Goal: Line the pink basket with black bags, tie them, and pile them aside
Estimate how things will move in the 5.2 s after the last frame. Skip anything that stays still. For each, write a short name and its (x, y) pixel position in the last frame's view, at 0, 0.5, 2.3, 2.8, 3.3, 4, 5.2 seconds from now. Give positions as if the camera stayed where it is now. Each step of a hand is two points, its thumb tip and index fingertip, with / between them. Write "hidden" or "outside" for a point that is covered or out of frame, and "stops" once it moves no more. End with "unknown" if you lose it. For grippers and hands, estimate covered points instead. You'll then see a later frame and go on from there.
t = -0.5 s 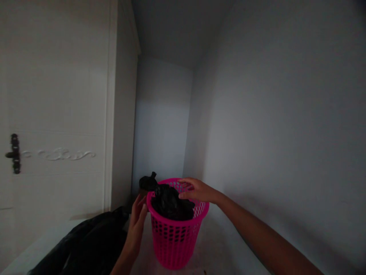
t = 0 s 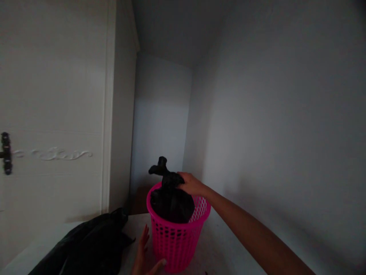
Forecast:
tied, filled black bag: (171, 200) (222, 143) hidden (235, 250) stops
empty black bin liner: (87, 246) (87, 246) (92, 249) (102, 219) (128, 166) (180, 203) (174, 210)
left hand: (160, 255)/(146, 227) (163, 257)/(152, 229) (84, 259)/(86, 254) (69, 193)/(67, 186) unknown
right hand: (175, 187)/(171, 183) (230, 136)/(235, 128) unknown

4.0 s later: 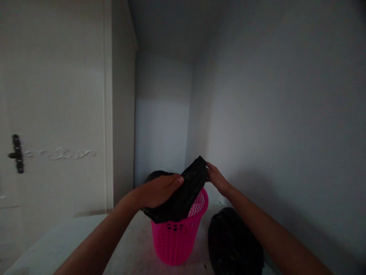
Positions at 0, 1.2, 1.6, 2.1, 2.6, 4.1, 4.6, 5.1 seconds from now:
empty black bin liner: (176, 197) (172, 205) (173, 205) (174, 206) (172, 209) (163, 213) (162, 213) (166, 212)
left hand: (181, 172)/(187, 178) (134, 205)/(136, 200) (144, 215)/(143, 210) (152, 221)/(148, 216) unknown
right hand: (198, 170)/(195, 167) (211, 191)/(200, 178) (210, 195)/(201, 187) (204, 199)/(197, 191) (204, 192)/(197, 183) unknown

